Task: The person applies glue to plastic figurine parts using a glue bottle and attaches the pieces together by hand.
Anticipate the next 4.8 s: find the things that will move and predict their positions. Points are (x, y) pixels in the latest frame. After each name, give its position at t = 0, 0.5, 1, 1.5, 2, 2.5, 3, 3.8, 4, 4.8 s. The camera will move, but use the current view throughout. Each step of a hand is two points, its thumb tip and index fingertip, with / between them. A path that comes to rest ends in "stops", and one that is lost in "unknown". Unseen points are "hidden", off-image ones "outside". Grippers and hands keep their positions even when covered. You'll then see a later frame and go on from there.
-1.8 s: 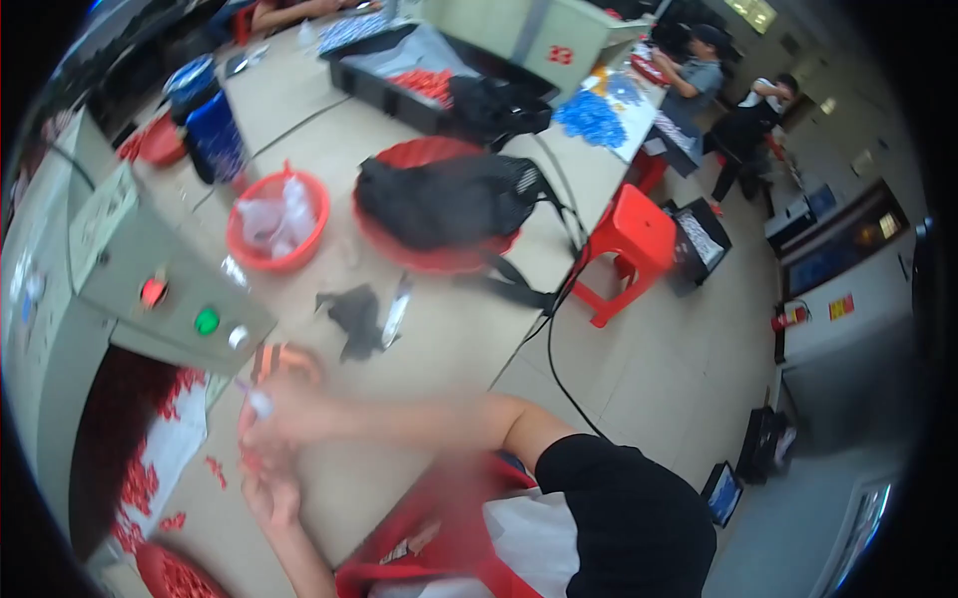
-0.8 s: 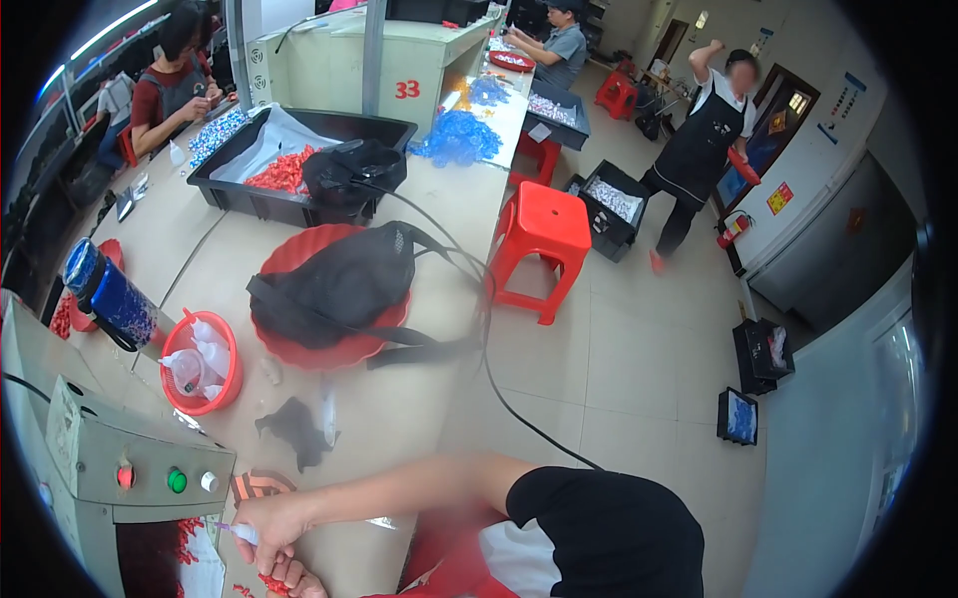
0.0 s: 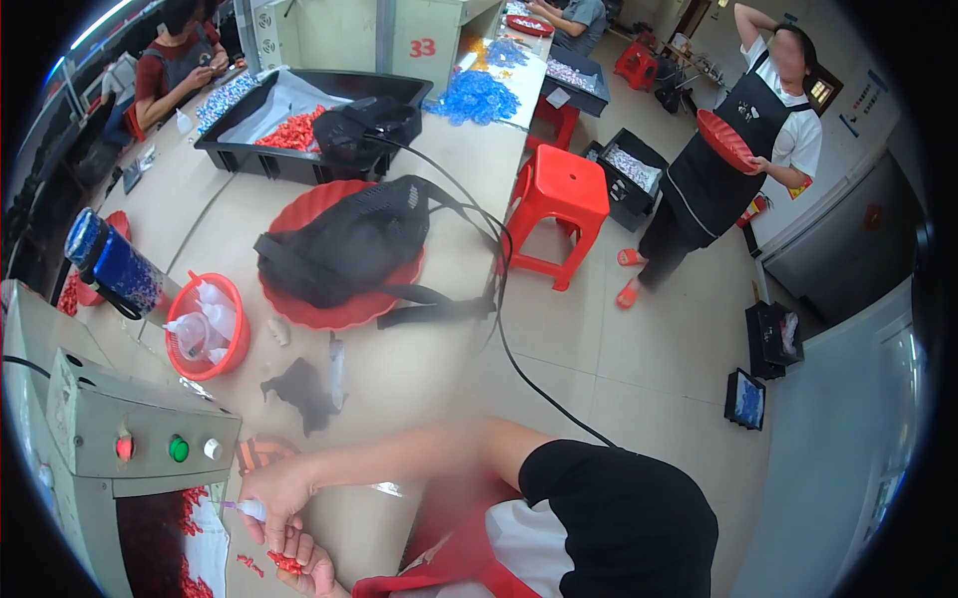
glue bottle with purple nozzle: (251, 510) (256, 503) (257, 507) (265, 509) (258, 492) (262, 485) (250, 449) (262, 495) (241, 470) (262, 533)
red plastic figurine: (284, 564) (289, 556) (289, 562) (302, 565) (283, 544) (283, 542) (270, 550) (257, 568) (247, 541) (257, 534)
orange and brown striped cloth: (265, 454) (265, 454) (265, 454) (265, 454) (265, 454) (265, 454) (265, 454) (250, 474) (225, 487) (229, 481)
left hand: (262, 541)/(269, 527) (282, 565)/(274, 530) (285, 570)/(284, 530) (291, 563)/(292, 532) (281, 564)/(276, 533) (282, 560)/(274, 536) (271, 567)/(263, 541) (256, 576)/(245, 555) (244, 552)/(236, 528) (266, 554)/(252, 528)
right hand: (281, 552)/(267, 538) (285, 546)/(271, 533) (284, 550)/(272, 537) (290, 551)/(280, 541) (271, 527)/(259, 514) (272, 523)/(262, 511) (246, 482)/(243, 473) (270, 490)/(263, 481) (244, 491)/(244, 483) (274, 545)/(262, 532)

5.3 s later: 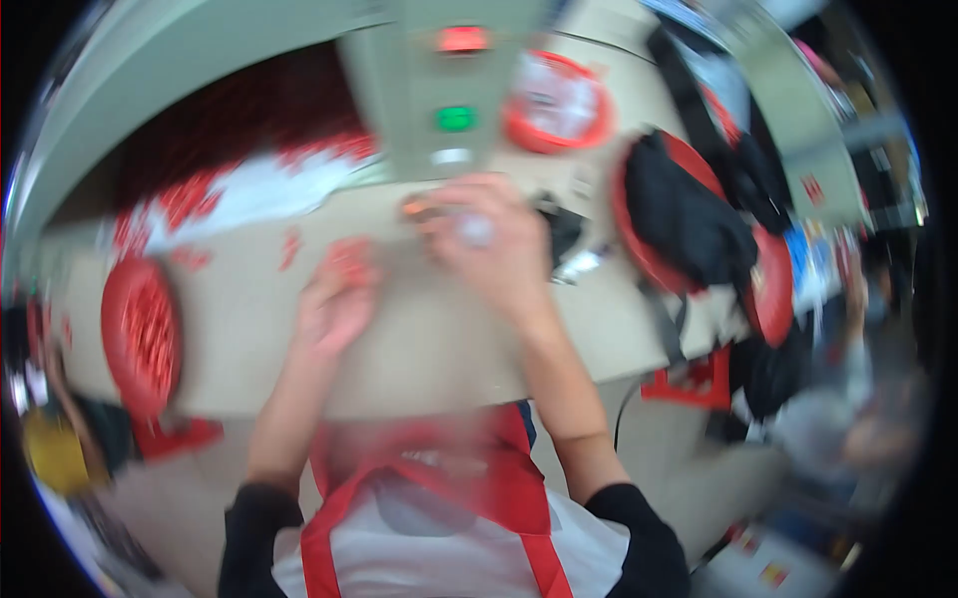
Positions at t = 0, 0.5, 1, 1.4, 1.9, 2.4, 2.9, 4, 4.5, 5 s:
glue bottle with purple nozzle: (474, 229) (444, 261) (442, 250) (469, 250) (460, 249) (430, 287) (411, 313) hidden (407, 317) (407, 315)
red plastic figurine: (350, 265) (367, 290) (364, 281) (404, 277) (369, 265) (333, 244) (332, 254) stops
orange and brown striped cloth: (421, 208) (407, 237) stops
left hand: (334, 274)/(349, 243) (347, 296)/(378, 268) (344, 284)/(366, 262) (387, 281)/(407, 261) (353, 270)/(377, 245) (339, 269)/(331, 230) (345, 277)/(328, 240) (346, 277)/(330, 243) stops
right hand: (442, 217)/(441, 197) (388, 275)/(387, 259) (387, 267)/(389, 256) (418, 262)/(421, 254) (419, 261)/(426, 217) (403, 296)/(415, 247) (392, 315)/(396, 279) unknown

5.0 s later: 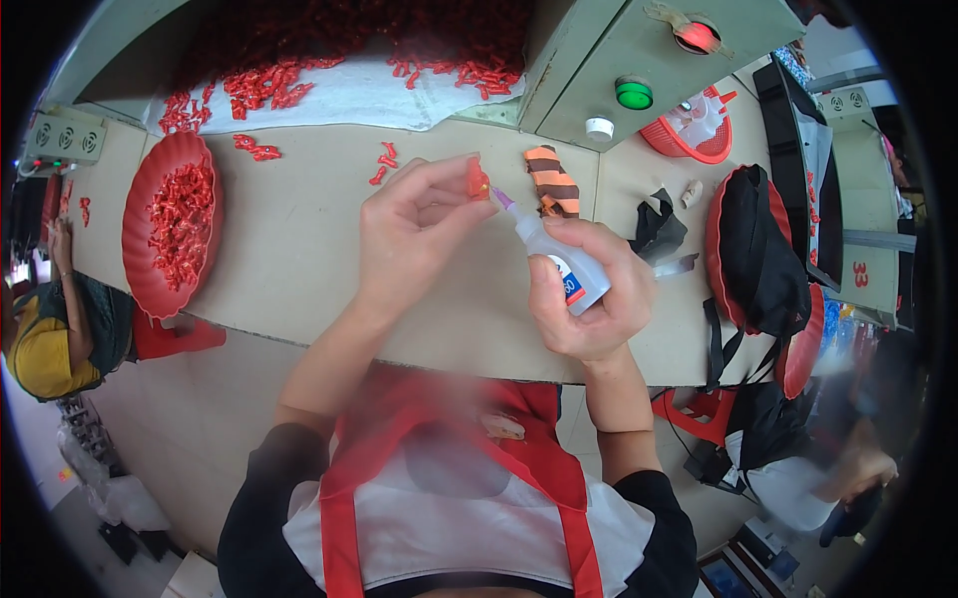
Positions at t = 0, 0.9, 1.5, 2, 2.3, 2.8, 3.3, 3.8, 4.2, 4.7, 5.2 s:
glue bottle with purple nozzle: (566, 266) (565, 259) (340, 99) (221, 57) (232, 74) (258, 111) (295, 160) (410, 140) (403, 147) (325, 74) (339, 164)
red plastic figurine: (477, 179) (474, 178) hidden hidden hidden hidden hidden hidden (576, 239) hidden hidden
left hand: (484, 206)/(477, 167) (480, 198)/(476, 156) (453, 140)/(465, 127) (541, 170)/(547, 166) (552, 168)/(558, 153) (549, 168)/(554, 154) (562, 222)/(577, 213) (572, 232)/(585, 221) (577, 240)/(590, 229) (568, 228)/(578, 218) (544, 245)/(560, 222)
right hand: (541, 258)/(563, 225) (548, 257)/(567, 218) (325, 132)/(325, 114) (218, 77)/(223, 64) (252, 26)/(236, 21) (246, 24)/(243, 18) (298, 165)/(293, 151) (408, 168)/(404, 133) (397, 169)/(403, 142) (325, 97)/(323, 83) (355, 183)/(353, 163)

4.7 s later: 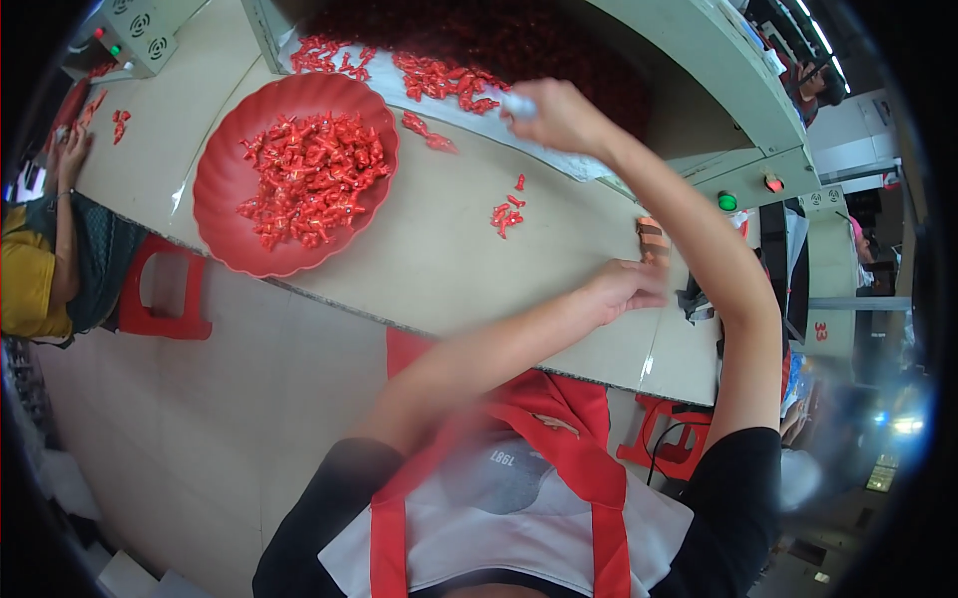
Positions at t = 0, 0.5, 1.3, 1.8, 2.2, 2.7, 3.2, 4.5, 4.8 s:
glue bottle with purple nozzle: (518, 105) (497, 186) (714, 298) (694, 295) (690, 297) (685, 290) (683, 283) stops
red plastic figurine: hidden hidden (657, 258) (661, 259) (659, 262) (654, 264) (651, 264) (655, 279) (654, 274)
small red figurine limb: hidden hidden (684, 279) (666, 270) (665, 271) (657, 273) (655, 274) hidden hidden
left hand: (663, 280)/(662, 275) (641, 290)/(646, 276) (655, 276)/(660, 249) (654, 273)/(666, 247) (646, 272)/(666, 250) (645, 275)/(659, 250) (644, 279)/(657, 251) (652, 295)/(662, 272) (649, 287)/(656, 268)
right hand: (513, 124)/(508, 110) (508, 208)/(507, 189) (687, 290)/(691, 282) (671, 281)/(677, 274) (669, 280)/(678, 273) (661, 282)/(666, 277) (658, 281)/(662, 278) (656, 296)/(663, 288) (657, 290)/(662, 286)

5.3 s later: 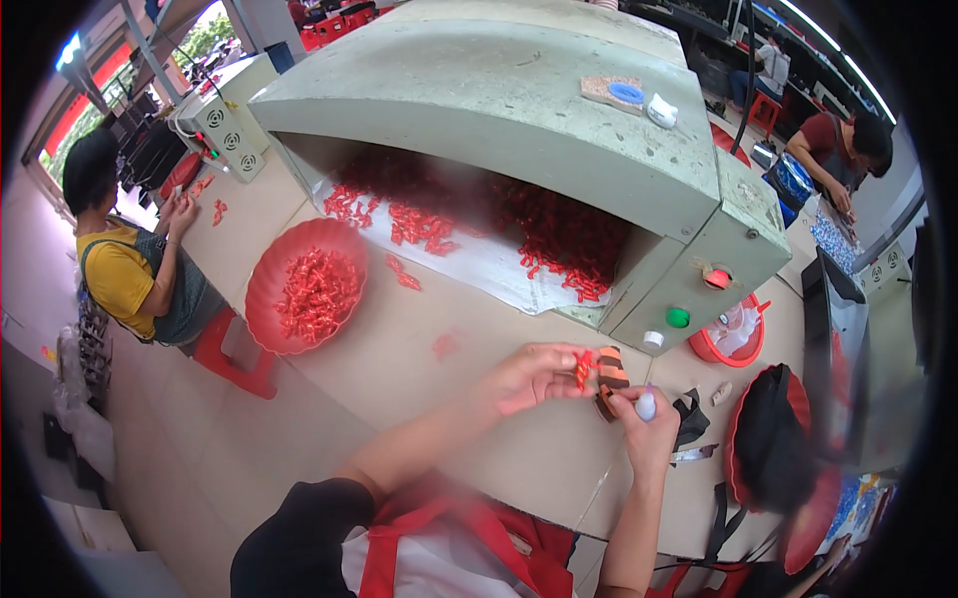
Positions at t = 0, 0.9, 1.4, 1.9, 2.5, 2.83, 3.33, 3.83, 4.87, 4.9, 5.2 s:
glue bottle with purple nozzle: (645, 405) (618, 418) (671, 410) (670, 401) (644, 417) (632, 414) (633, 409) (630, 401) (654, 400) (651, 399) (657, 375)
red plastic figurine: (584, 368) (590, 399) (588, 420) (589, 398) (590, 372) (589, 375) (587, 383) (582, 381) hidden hidden hidden
orange and brown striped cloth: (611, 377) (578, 433) (614, 398) (620, 395) (635, 386) stops
small red figurine limb: hidden hidden (603, 424) (605, 399) (591, 386) (592, 391) (594, 390) (590, 387) hidden hidden hidden
left hand: (571, 358)/(594, 355) (582, 392)/(599, 396) (571, 394)/(601, 413) (568, 371)/(604, 386) (578, 388)/(597, 356) (580, 393)/(598, 365) (575, 390)/(592, 366) (571, 390)/(586, 367) (487, 232)/(486, 229) (487, 233)/(486, 225) (570, 325)/(583, 316)
right hand: (614, 401)/(622, 398) (596, 411)/(601, 396) (636, 402)/(640, 397) (643, 390)/(652, 377) (610, 407)/(615, 396) (600, 404)/(605, 397) (604, 398)/(609, 392) (601, 393)/(606, 384) (618, 390)/(625, 378) (619, 390)/(625, 376) (621, 367)/(625, 358)

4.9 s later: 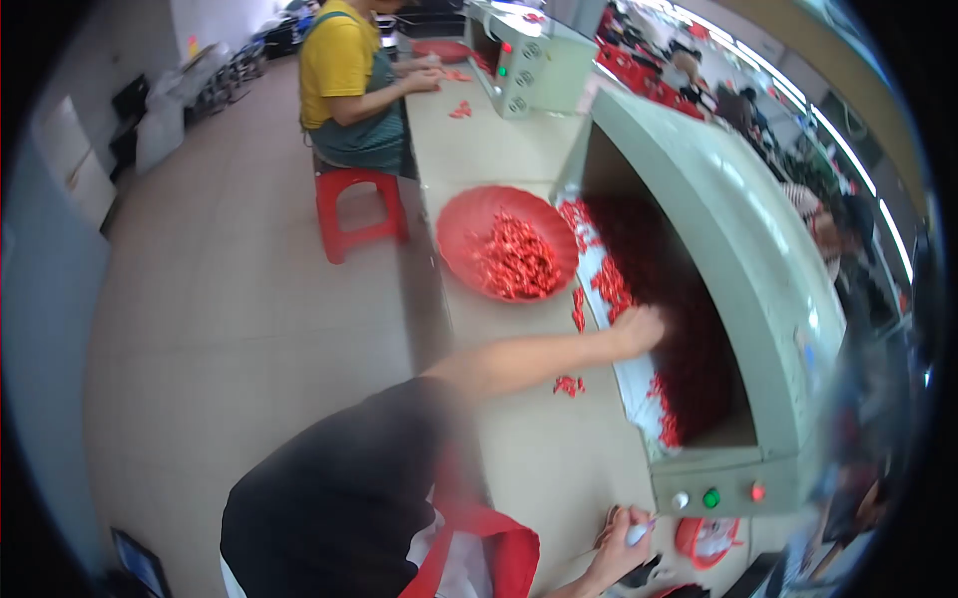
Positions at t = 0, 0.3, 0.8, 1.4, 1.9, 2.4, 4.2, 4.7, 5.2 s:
glue bottle with purple nozzle: (636, 534) (653, 522) (639, 542) (636, 554) (626, 548) (626, 545) (628, 546) (627, 546) (644, 536)
red plastic figurine: hidden (647, 437) (640, 506) (637, 478) (634, 481) (632, 481) (631, 485) (629, 485) (641, 459)
left hand: (638, 334)/(642, 329) (640, 444)/(651, 445) (636, 496)/(645, 503) (632, 475)/(649, 468) (630, 478)/(644, 470) (628, 479)/(642, 470) (628, 480)/(641, 476) (626, 482)/(639, 476) (635, 449)/(647, 446)
right hand: (624, 511)/(634, 506) (639, 498)/(644, 494) (628, 515)/(637, 514) (628, 545)/(654, 542) (619, 535)/(646, 533) (619, 534)/(644, 531) (622, 535)/(645, 532) (621, 534)/(645, 531) (634, 524)/(653, 518)

